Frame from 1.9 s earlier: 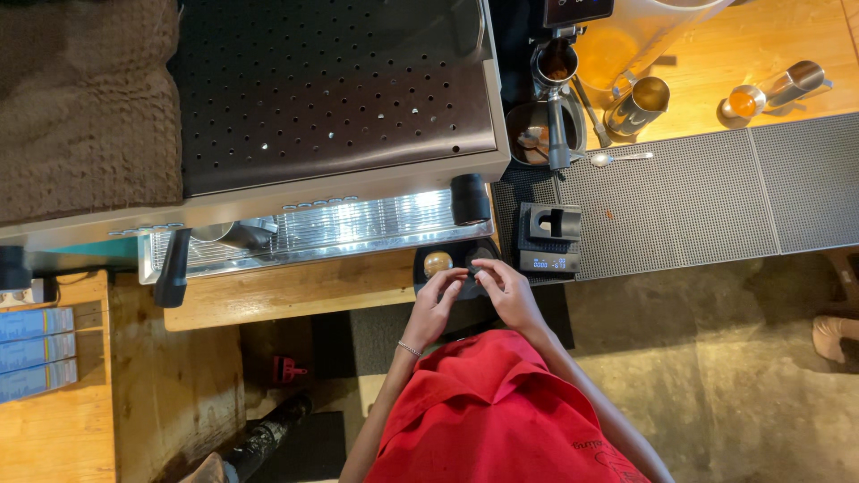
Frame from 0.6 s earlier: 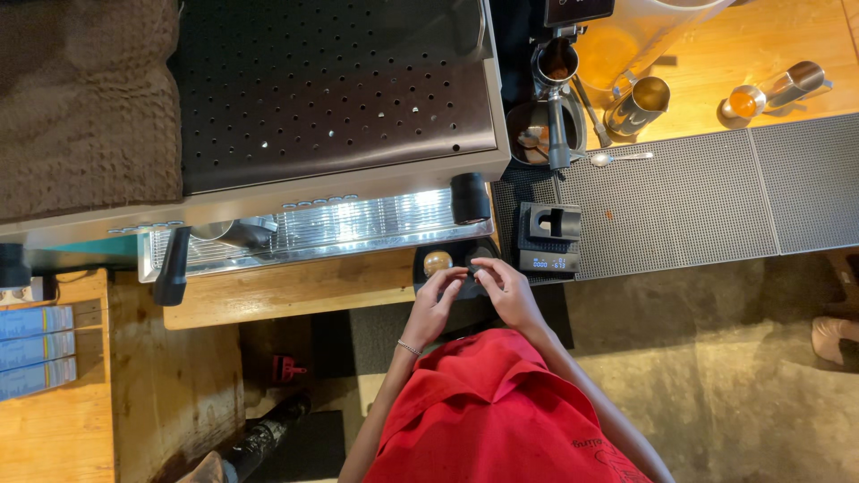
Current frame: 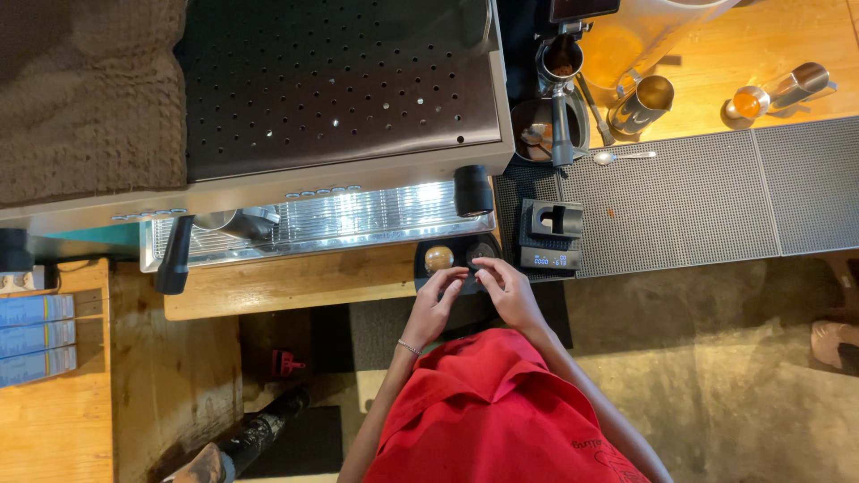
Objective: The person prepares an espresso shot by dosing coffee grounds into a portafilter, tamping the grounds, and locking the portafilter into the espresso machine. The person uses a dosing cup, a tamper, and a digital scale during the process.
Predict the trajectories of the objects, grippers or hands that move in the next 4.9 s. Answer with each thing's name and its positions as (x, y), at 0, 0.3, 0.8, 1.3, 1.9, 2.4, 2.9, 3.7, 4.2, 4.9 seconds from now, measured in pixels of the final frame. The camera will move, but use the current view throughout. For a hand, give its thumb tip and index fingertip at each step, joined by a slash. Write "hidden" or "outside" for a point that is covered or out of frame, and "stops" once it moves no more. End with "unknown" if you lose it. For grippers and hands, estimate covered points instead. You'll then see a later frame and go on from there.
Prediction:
steel pitcher with coffee: (234, 224) (234, 224) (234, 224) (234, 224) (234, 224) (278, 215) (306, 201) stops
spouted portafilter with black handle: (179, 243) (179, 243) (179, 243) (179, 243) (179, 243) (179, 243) (179, 243) (189, 238) (164, 446) outside
brown cleaning cloth: (200, 466) (200, 466) (200, 466) (200, 466) (200, 466) (200, 466) (200, 466) (200, 466) (212, 474) outside
left hand: (459, 281)/(469, 269) (456, 283)/(464, 271) (410, 300)/(415, 287) (332, 326)/(338, 313) (287, 340)/(291, 327) (296, 311)/(302, 298) (287, 325)/(291, 310) (204, 455)/(205, 445) outside outside
right hand: (480, 272)/(470, 262) (479, 272)/(470, 263) (432, 284)/(419, 276) (330, 290)/(319, 282) (254, 228)/(260, 217) (299, 219)/(303, 222) (253, 269)/(262, 260) (178, 234)/(178, 251) (180, 464)/(193, 461) outside

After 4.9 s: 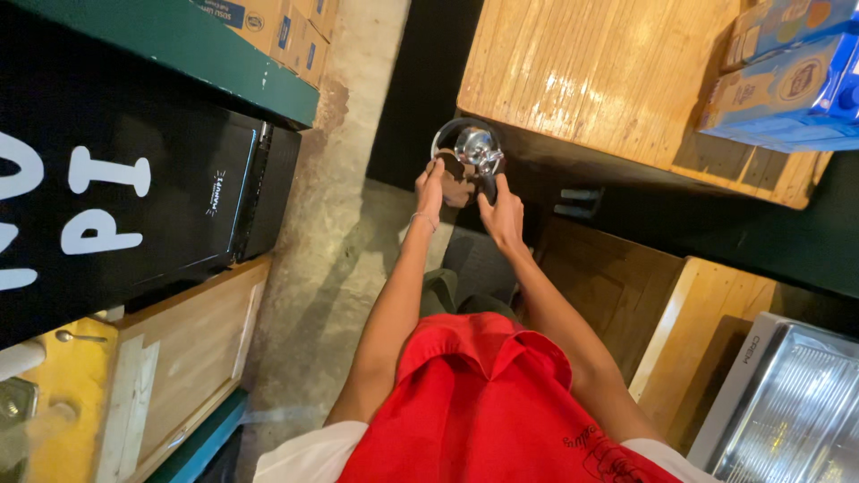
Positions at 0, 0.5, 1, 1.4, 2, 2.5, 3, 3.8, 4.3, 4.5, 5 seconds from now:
spouted portafilter with black handle: (482, 166) (476, 172) (491, 192) (486, 190) (499, 196) (504, 201) (504, 197) (537, 192) (502, 178) (506, 178) (491, 187)
brown cleaning cloth: (455, 185) (452, 182) (461, 170) (466, 175) (470, 168) (478, 155) (475, 173) (492, 171) (479, 182) (480, 182) (464, 182)
left hand: (445, 161)/(442, 161) (447, 172)/(442, 175) (452, 185)/(467, 173) (463, 168)/(468, 177) (465, 159)/(455, 146) (475, 172)/(471, 136) (464, 180)/(483, 161) (485, 182)/(491, 156) (469, 185)/(471, 173) (479, 177)/(482, 170) (448, 181)/(457, 169)
right hand: (481, 197)/(491, 187) (479, 202)/(487, 191) (478, 208)/(483, 203) (468, 212)/(474, 206) (482, 218)/(489, 215) (489, 225)/(495, 216) (490, 220)/(497, 212) (512, 213)/(519, 212) (491, 198)/(498, 210) (496, 198)/(502, 209) (490, 209)/(503, 208)

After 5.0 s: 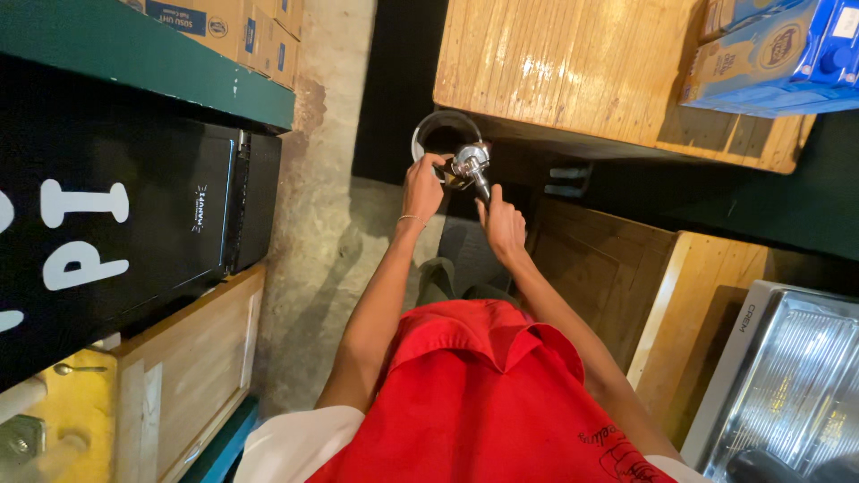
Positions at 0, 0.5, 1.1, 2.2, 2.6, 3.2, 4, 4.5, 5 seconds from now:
spouted portafilter with black handle: (478, 180) (478, 198) (492, 183) (561, 259) (703, 364) (785, 417) (757, 433) stops
left hand: (433, 178)/(441, 164) (467, 165)/(450, 120) (453, 180)/(468, 162) (537, 215)/(543, 175) (628, 300)/(638, 288) (626, 376)/(632, 365) (628, 427)/(628, 414) outside outside
right hand: (479, 203)/(492, 200) (479, 202)/(468, 214) (489, 196)/(484, 207) (553, 278)/(544, 276) (674, 377)/(683, 367) (743, 409)/(760, 418) outside outside outside

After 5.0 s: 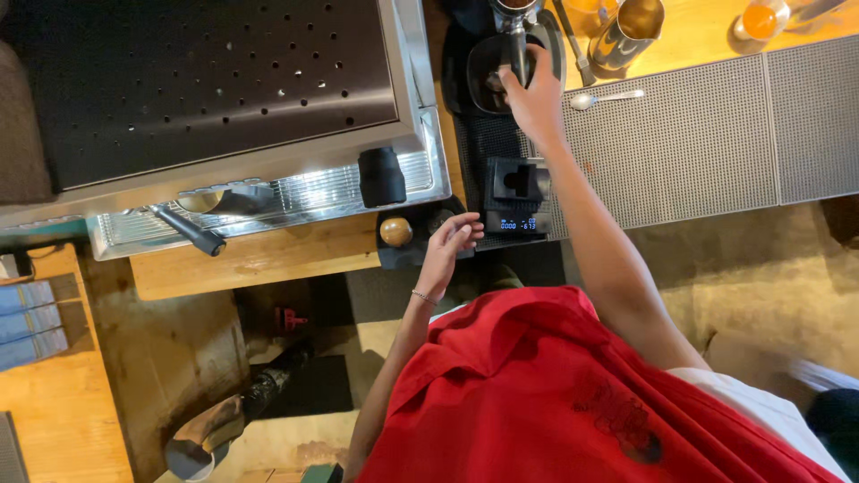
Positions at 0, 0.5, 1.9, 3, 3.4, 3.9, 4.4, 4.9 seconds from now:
steel portafilter with fresh grounds: (517, 34) (534, 66) (541, 182) stops
metal dosing ring: (517, 4) (533, 31) (515, 176) stops
metal dosing spoon: (506, 87) (506, 87) (522, 91) (561, 106) (548, 174) (557, 173) (560, 173) (543, 87)
left hand: (468, 228)/(477, 217) (466, 211)/(474, 200) (466, 209)/(474, 199) (467, 209)/(474, 199) (470, 211)/(478, 201) stops
right hand: (503, 69)/(520, 51) (525, 94)/(532, 111) (558, 96)/(576, 82) (619, 93)/(596, 99) (580, 153)/(564, 170) (606, 151)/(587, 168) (614, 151)/(598, 164) (575, 73)/(558, 80)

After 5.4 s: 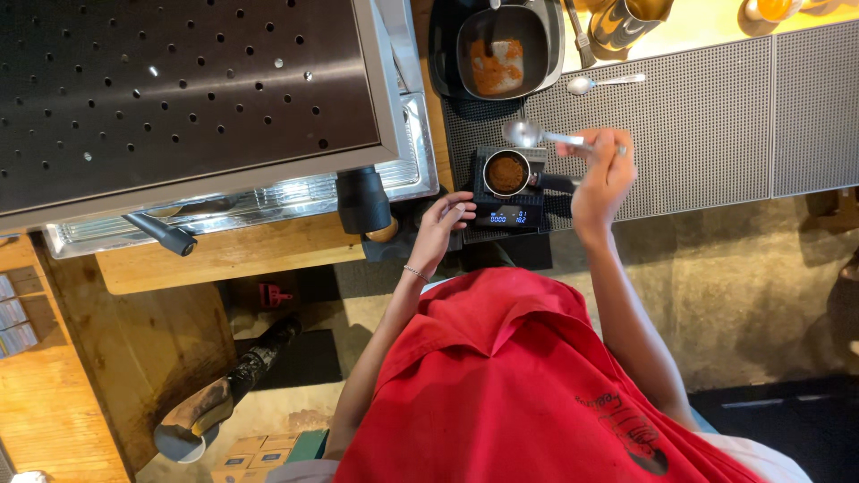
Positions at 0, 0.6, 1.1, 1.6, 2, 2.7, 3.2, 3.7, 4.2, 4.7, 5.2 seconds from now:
steel portafilter with fresh grounds: (534, 180) (534, 180) (534, 180) (534, 180) (534, 180) (534, 180) (534, 180) (534, 180) (533, 182) (416, 281) (402, 286)
metal dosing ring: (506, 173) (506, 173) (506, 173) (506, 173) (506, 173) (506, 173) (506, 173) (506, 173) (502, 176) (398, 263) (397, 263)
metal dosing spoon: (550, 137) (540, 178) (540, 182) (548, 175) (546, 169) (526, 65) (524, 83) (510, 73) (510, 73) hidden hidden
left hand: (461, 206)/(469, 194) (462, 204)/(471, 193) (463, 204)/(472, 192) (464, 201)/(473, 190) (464, 199)/(474, 187) (468, 175)/(480, 171) (470, 187)/(482, 183) (450, 215)/(460, 208) (431, 249)/(440, 240) (394, 288)/(403, 281) (408, 287)/(424, 284)
right hand: (612, 134)/(583, 139) (591, 167)/(568, 183) (591, 169)/(571, 186) (609, 159)/(590, 175) (615, 150)/(593, 164) (555, 51)/(539, 62) (550, 72)/(536, 72) (557, 151)/(555, 139) (544, 203)/(550, 182) (418, 303)/(425, 288) (401, 304)/(399, 294)

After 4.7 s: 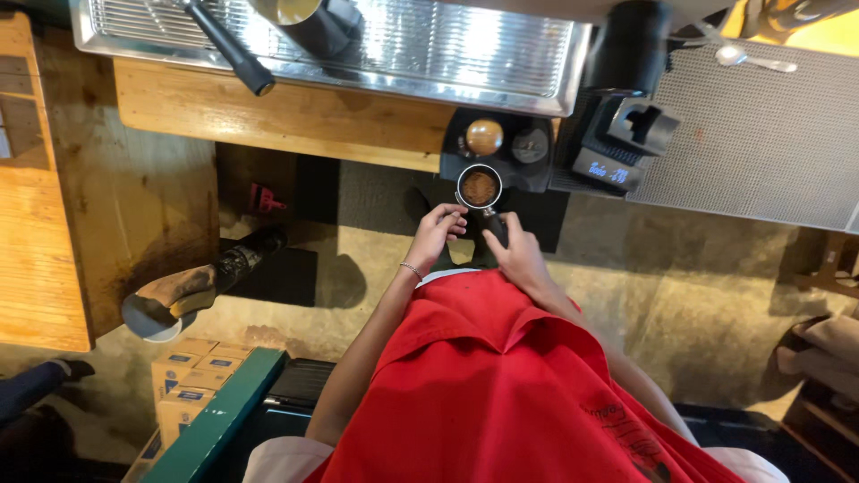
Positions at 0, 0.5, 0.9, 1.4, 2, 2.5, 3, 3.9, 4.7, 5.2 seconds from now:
steel portafilter with fresh grounds: (489, 212) (467, 214) (462, 210) stops
metal dosing ring: (479, 186) (474, 186) (472, 187) (544, 178) stops
round black coffee distributor: (530, 145) (530, 145) (530, 145) (530, 145) (506, 176) (467, 191) (472, 190) (475, 189) (502, 163) (521, 145)
tamper with wooden knob: (483, 137) (483, 137) (483, 137) (483, 137) (483, 137) (483, 137) (483, 137) (483, 137) (484, 137) (471, 191)
left hand: (457, 214)/(465, 210) (474, 217)/(482, 220) (470, 218)/(467, 239) stops
right hand: (486, 234)/(496, 222) (471, 230)/(467, 220) (458, 207)/(480, 164) (527, 196)/(554, 155) (494, 198)/(498, 156) (470, 216)/(456, 180) (476, 171)/(507, 187) (470, 211)/(467, 172) (473, 162)/(485, 113) (479, 211)/(465, 175)

